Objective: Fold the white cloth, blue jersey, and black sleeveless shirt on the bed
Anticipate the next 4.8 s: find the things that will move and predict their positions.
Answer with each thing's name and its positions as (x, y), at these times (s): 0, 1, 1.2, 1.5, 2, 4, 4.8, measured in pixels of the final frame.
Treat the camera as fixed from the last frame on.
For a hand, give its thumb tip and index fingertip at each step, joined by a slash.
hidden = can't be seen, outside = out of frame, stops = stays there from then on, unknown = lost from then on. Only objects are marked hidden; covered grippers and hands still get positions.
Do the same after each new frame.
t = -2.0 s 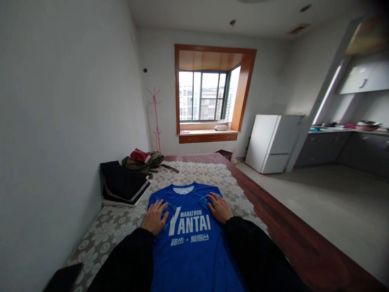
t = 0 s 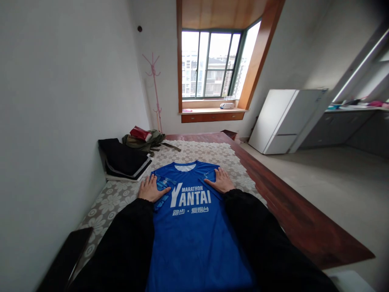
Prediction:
blue marathon jersey: (192, 224) (192, 224) (192, 224) (192, 224) (192, 224) (199, 254) hidden
left hand: (169, 188)/(155, 176) (169, 186)/(154, 174) (169, 186)/(153, 175) (168, 184)/(153, 173) (169, 186)/(156, 174) outside unknown
right hand: (206, 180)/(216, 169) (206, 179)/(217, 168) (206, 180)/(217, 168) (209, 176)/(219, 168) (207, 179)/(213, 167) outside unknown

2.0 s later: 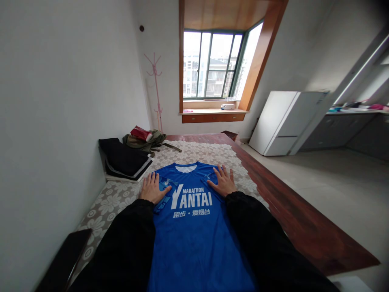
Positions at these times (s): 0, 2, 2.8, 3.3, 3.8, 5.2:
blue marathon jersey: (193, 226) (200, 254) hidden hidden (202, 251) (193, 216)
left hand: (170, 187)/(157, 174) outside unknown
right hand: (208, 181)/(215, 169) outside unknown

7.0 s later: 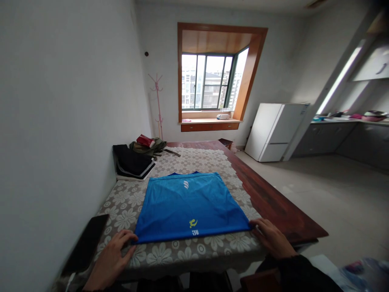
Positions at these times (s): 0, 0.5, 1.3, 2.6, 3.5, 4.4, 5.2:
left hand: (133, 247)/(137, 244) (130, 244)/(132, 245) (144, 187)/(146, 188) (147, 191)/(145, 191) (147, 188)/(144, 186) (173, 207)/(170, 194) (148, 212)/(143, 213)

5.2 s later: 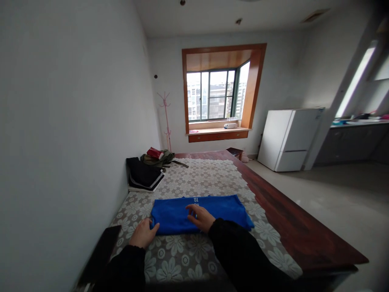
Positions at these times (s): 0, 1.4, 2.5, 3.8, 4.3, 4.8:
blue marathon jersey: (198, 214) (199, 213) (189, 216) (204, 215) (206, 216) (203, 215)
left hand: (157, 225)/(153, 225) (164, 214)/(160, 204) (148, 226)/(154, 207) (204, 221)/(205, 207) stops
right hand: (189, 218)/(185, 210) (167, 221)/(168, 210) (201, 201)/(194, 201) (217, 207)/(209, 189) (221, 217)/(216, 198) (208, 209)/(201, 200)

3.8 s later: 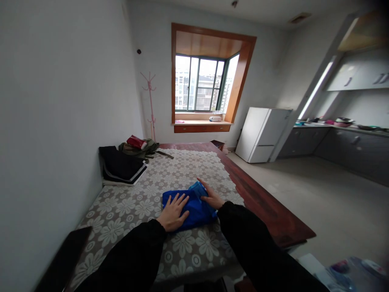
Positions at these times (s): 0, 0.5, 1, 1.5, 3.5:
right hand: (203, 199)/(196, 182) (206, 208)/(201, 190) (193, 201)/(187, 192) (186, 204)/(183, 191) unknown

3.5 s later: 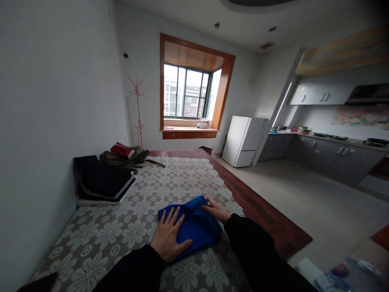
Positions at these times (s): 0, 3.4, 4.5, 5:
blue marathon jersey: (191, 227) (223, 180) stops
black sleeveless shirt: (106, 177) (106, 177) (131, 191) (151, 195)

